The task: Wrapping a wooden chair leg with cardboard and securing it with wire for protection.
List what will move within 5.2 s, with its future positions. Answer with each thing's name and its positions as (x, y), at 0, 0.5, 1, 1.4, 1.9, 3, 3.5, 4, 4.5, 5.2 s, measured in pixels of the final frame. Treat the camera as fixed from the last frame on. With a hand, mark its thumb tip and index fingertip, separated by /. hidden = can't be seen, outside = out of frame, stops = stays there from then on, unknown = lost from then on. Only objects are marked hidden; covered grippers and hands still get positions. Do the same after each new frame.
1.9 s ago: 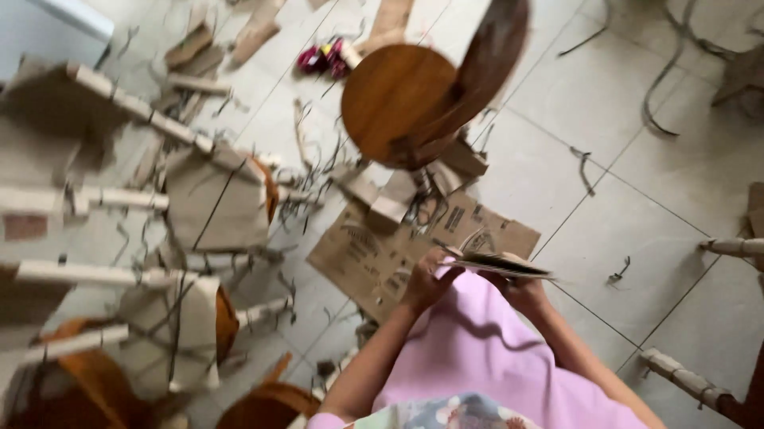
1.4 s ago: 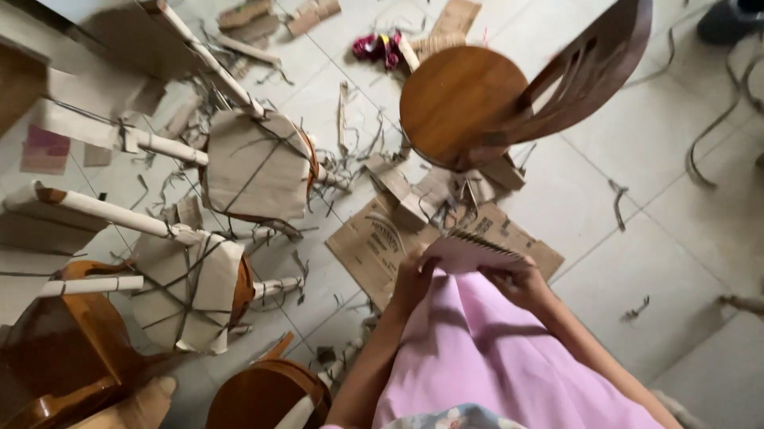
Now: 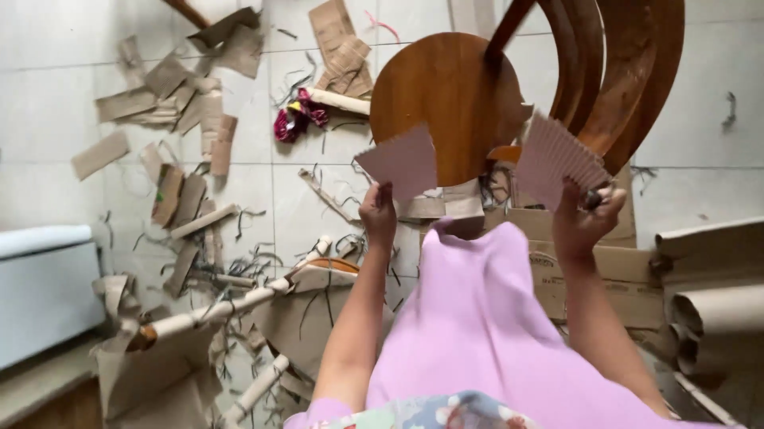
smooth pale cardboard strip: (401, 164) (433, 110) (439, 108) (433, 103) (427, 93) (418, 99) stops
corrugated cardboard strip: (559, 164) (621, 152) (506, 145) (465, 108) (464, 137) (453, 136) (450, 132) (490, 122) (466, 109) (471, 112)
knotted dark tie wire: hidden hidden hidden (458, 125) (466, 131) (454, 129) (442, 131) hidden hidden hidden
bent dark tie wire: hidden hidden hidden hidden (482, 68) (480, 87) stops
left hand: (384, 186)/(391, 186) (418, 128)/(421, 119) (449, 125)/(429, 103) (441, 130)/(429, 102) (432, 122)/(428, 103) (446, 131)/(435, 127) (429, 133)/(440, 134) (472, 133)/(460, 113) (439, 118)/(439, 100) (446, 115)/(445, 100)
right hand: (571, 177)/(592, 199) (615, 163)/(635, 168) (512, 162)/(520, 169) (489, 98)/(487, 90) (453, 142)/(466, 114) (443, 139)/(464, 111) (432, 147)/(452, 110) (510, 164)/(508, 163) (469, 120)/(468, 110) (478, 134)/(476, 116)

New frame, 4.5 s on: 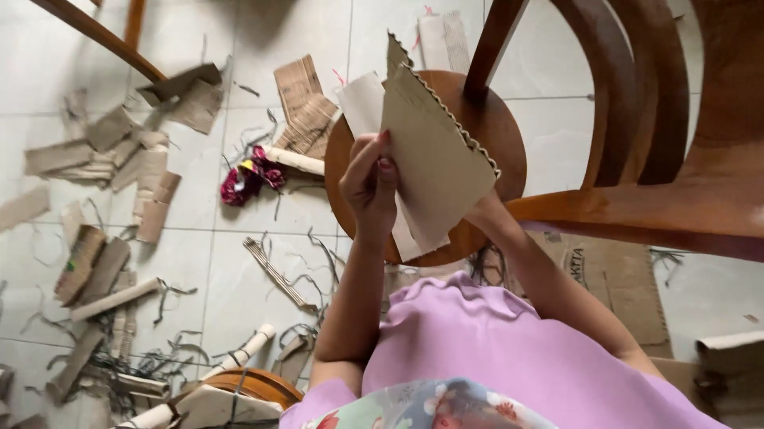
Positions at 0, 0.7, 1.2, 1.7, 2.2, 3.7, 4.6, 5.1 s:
corrugated cardboard strip: (432, 155) (440, 158) (608, 211) (622, 199) (629, 201) (632, 204) stops
left hand: (382, 160)/(381, 130) (393, 155)/(389, 129) (551, 204)/(565, 164) (606, 257)/(599, 161) (611, 251)/(602, 163) (617, 237)/(611, 178) (629, 236)/(629, 172) (623, 235)/(624, 174)
right hand: (441, 175)/(440, 162) (455, 196)/(451, 169) (512, 247)/(526, 255) (614, 262)/(595, 266) (594, 255)/(584, 253) (758, 249)/outside (747, 163)/(738, 192) (721, 161)/(713, 187)

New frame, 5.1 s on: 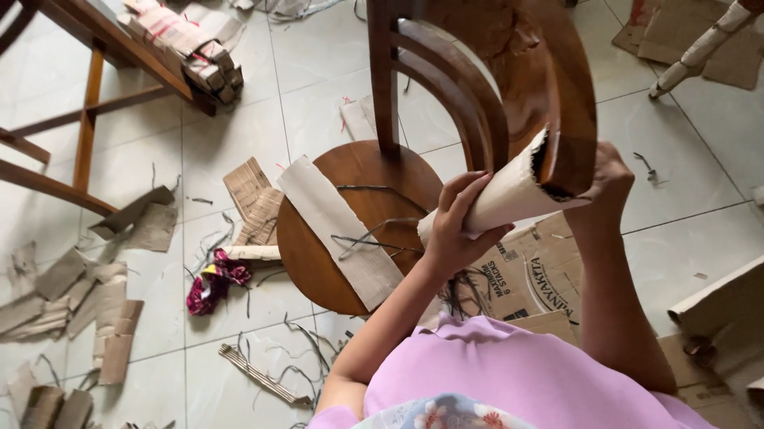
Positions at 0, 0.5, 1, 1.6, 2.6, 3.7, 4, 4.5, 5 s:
corrugated cardboard strip: (504, 200) (494, 208) (492, 211) (496, 207) (492, 208) (503, 204) (505, 204) (497, 203) (515, 207)
dark tie wire: hidden (573, 146) (567, 148) hidden (469, 200) (484, 211) (495, 207) (492, 196) (498, 196)
left hand: (509, 224)/(485, 178) (511, 226)/(485, 182) (510, 224)/(483, 181) (514, 227)/(491, 178) (508, 231)/(473, 187) (488, 247)/(483, 263) (508, 250)/(498, 263) (509, 261)/(503, 267) (508, 224)/(501, 214)
right hand: (558, 153)/(563, 173) (584, 157)/(597, 149) (578, 157)/(585, 159) (542, 173)/(536, 170) (519, 240)/(556, 207) (506, 215)/(546, 251) (517, 231)/(525, 258) (501, 222)/(504, 223) (503, 239)/(506, 233)

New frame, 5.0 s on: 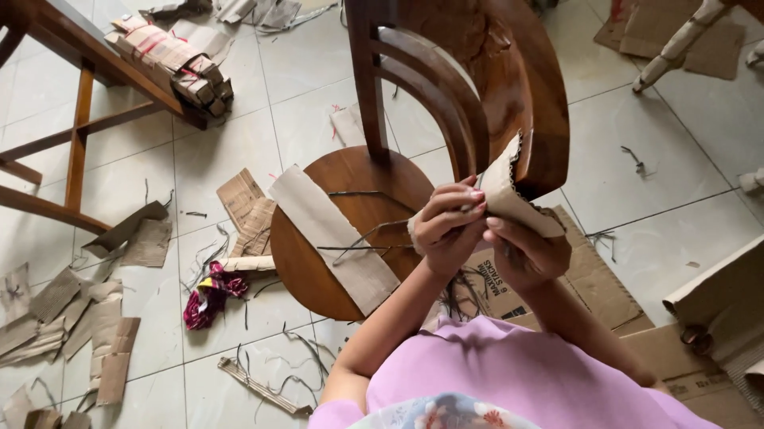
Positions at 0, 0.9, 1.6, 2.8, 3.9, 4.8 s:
corrugated cardboard strip: (499, 200) (482, 194) (489, 191) stops
dark tie wire: (482, 191) (484, 190) (540, 205) (484, 200) (488, 193) (489, 194)
left hand: (493, 217)/(486, 207) (518, 219)/(518, 222) (527, 211)/(522, 216) (494, 209)/(491, 210) (496, 220)/(486, 213) (498, 213)/(501, 218)
right hand: (490, 233)/(492, 227) (532, 211)/(526, 199) (532, 234)/(532, 231) (514, 212)/(507, 206) (506, 218)/(504, 211) (527, 203)/(530, 212)

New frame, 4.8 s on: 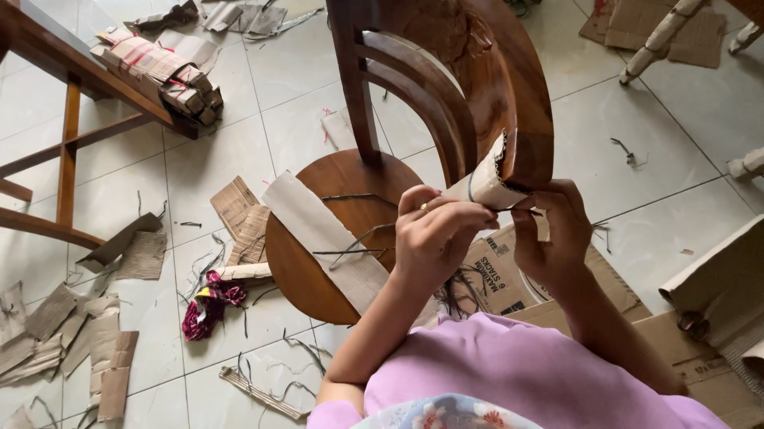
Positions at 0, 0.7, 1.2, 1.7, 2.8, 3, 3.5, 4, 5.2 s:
dark tie wire: (475, 198) (496, 219) (472, 197) (472, 196) (472, 205) stops
knotted dark tie wire: (356, 251) (356, 251) (356, 251) (356, 251) (356, 251) (356, 251) (356, 251) (352, 231) (350, 254)
left hand: (486, 214)/(490, 219) (491, 226)/(487, 221) (485, 220)/(472, 222) (483, 216)/(458, 244) (454, 219)/(447, 213) (401, 209)/(395, 196) (366, 288)/(364, 273) (375, 238)/(376, 230) (336, 239)/(339, 235)
right hand: (516, 203)/(519, 212) (498, 228)/(491, 234) (502, 218)/(500, 213) (502, 220)/(493, 209) (542, 187)/(574, 187) (488, 278)/(488, 272) (392, 255)/(388, 238) (394, 263)/(387, 257) (390, 259)/(384, 256)

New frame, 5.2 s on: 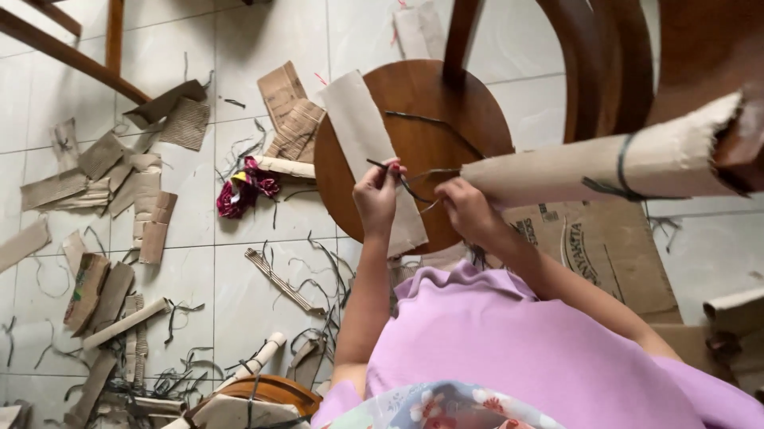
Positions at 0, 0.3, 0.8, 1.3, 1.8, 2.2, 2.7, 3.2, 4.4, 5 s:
corrugated cardboard strip: (597, 164) (597, 164) (597, 164) (591, 172) (583, 185) (590, 174) stops
thin gray tie wire: (434, 174) (422, 185) (487, 208) (590, 243) (568, 220) (550, 200) (526, 175) (527, 186) (539, 207) (534, 192)
knotted dark tie wire: (406, 185) (390, 185) (411, 166) (408, 159) stops
left hand: (394, 164)/(399, 161) (383, 173)/(385, 172) (398, 166)/(377, 152) (509, 204)/(522, 137) (537, 209)/(537, 168) (552, 222)/(520, 148) (520, 175)/(520, 149) (538, 204)/(532, 181) (543, 209)/(556, 215) (542, 212)/(553, 212)
right hand: (442, 199)/(437, 195) (448, 181)/(442, 177) (490, 231)/(484, 230) (591, 216)/(586, 229) (615, 208)/(619, 201) (577, 192)/(584, 176) (575, 200)/(580, 223) (571, 205)/(571, 214) (539, 238)/(543, 236) (556, 217)/(551, 219)

